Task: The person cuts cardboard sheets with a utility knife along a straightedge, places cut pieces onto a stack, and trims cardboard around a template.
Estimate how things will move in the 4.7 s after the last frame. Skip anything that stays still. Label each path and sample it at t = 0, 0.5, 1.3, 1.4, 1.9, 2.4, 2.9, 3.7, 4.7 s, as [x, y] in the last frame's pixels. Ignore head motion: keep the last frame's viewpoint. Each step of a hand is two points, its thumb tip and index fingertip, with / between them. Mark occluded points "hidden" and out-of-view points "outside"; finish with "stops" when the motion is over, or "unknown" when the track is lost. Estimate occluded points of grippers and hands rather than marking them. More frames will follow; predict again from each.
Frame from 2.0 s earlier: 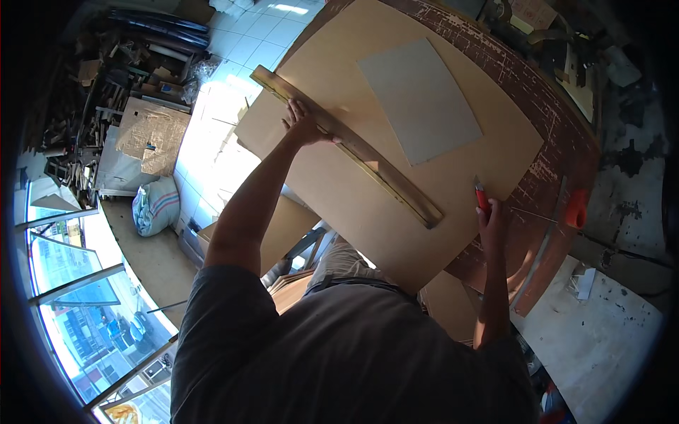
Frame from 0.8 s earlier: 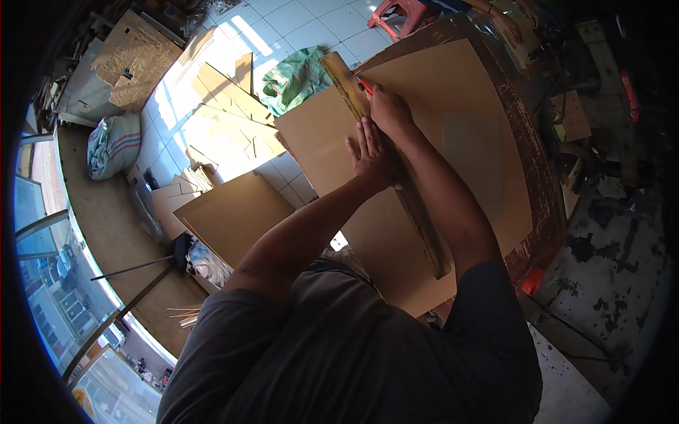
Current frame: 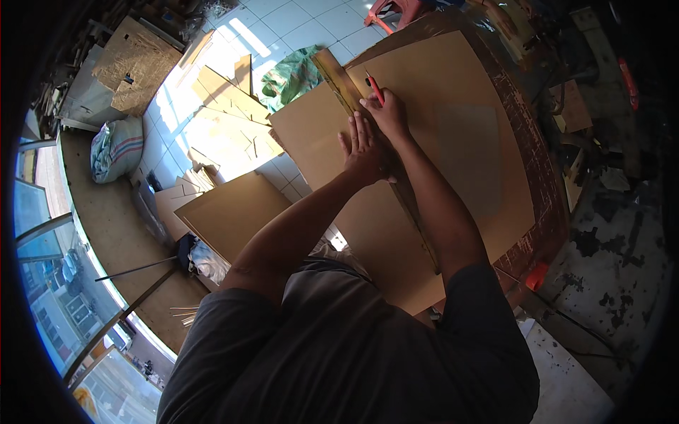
red utility knife: [376, 89] [371, 88] [418, 115] [437, 152] [431, 254] [424, 251] [427, 251] [448, 245] [454, 246]
right hand: [363, 100]/[374, 99] [364, 101]/[372, 102] [401, 122]/[406, 121] [422, 155]/[427, 154] [425, 256]/[442, 246] [420, 256]/[436, 244] [423, 255]/[437, 245] [438, 250]/[445, 249] [439, 252]/[448, 253]

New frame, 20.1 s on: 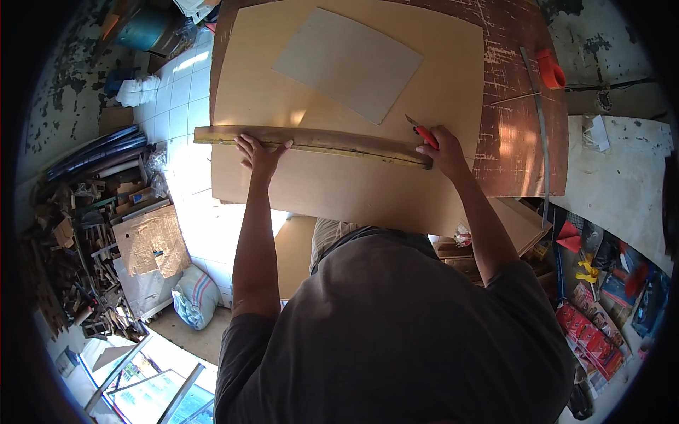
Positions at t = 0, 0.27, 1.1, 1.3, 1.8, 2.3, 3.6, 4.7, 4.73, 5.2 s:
red utility knife: [424, 134] [424, 135] [423, 134] [428, 134] [436, 133] [441, 134] [460, 132] [428, 134] stops
long yellow-edged straightedge: [313, 140] [314, 140] [312, 140] [311, 139] [305, 137] [313, 135] [347, 139] [314, 140] [314, 140] [307, 137]
right hand: [419, 148]/[428, 139] [420, 150]/[430, 142] [420, 152]/[427, 143] [423, 151]/[430, 140] [429, 150]/[437, 139] [435, 149]/[438, 134] [455, 157]/[456, 145] [425, 153]/[432, 142] stops

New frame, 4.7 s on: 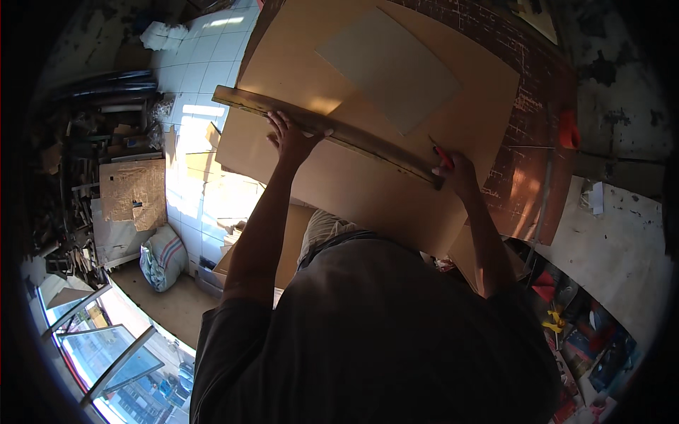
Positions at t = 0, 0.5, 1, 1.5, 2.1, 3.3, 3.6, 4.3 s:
red utility knife: [442, 155] [440, 151] [432, 139] [276, 78] [256, 86] [408, 145] [442, 163] [260, 78]
long yellow-edged straightedge: [333, 129] [327, 125] [322, 129] [325, 122] [325, 120] [326, 123] [325, 123] [321, 121]
left hand: [329, 133]/[275, 111] [332, 132]/[275, 104] [336, 136]/[283, 110] [336, 130]/[294, 108] [340, 131]/[295, 108] [333, 131]/[284, 107] [331, 130]/[283, 106] [334, 130]/[290, 108]
right hand: [434, 170]/[444, 162] [434, 167]/[445, 160] [428, 145]/[439, 146] [282, 84]/[277, 73] [263, 88]/[269, 82] [417, 151]/[422, 146] [454, 169]/[457, 162] [265, 82]/[276, 77]

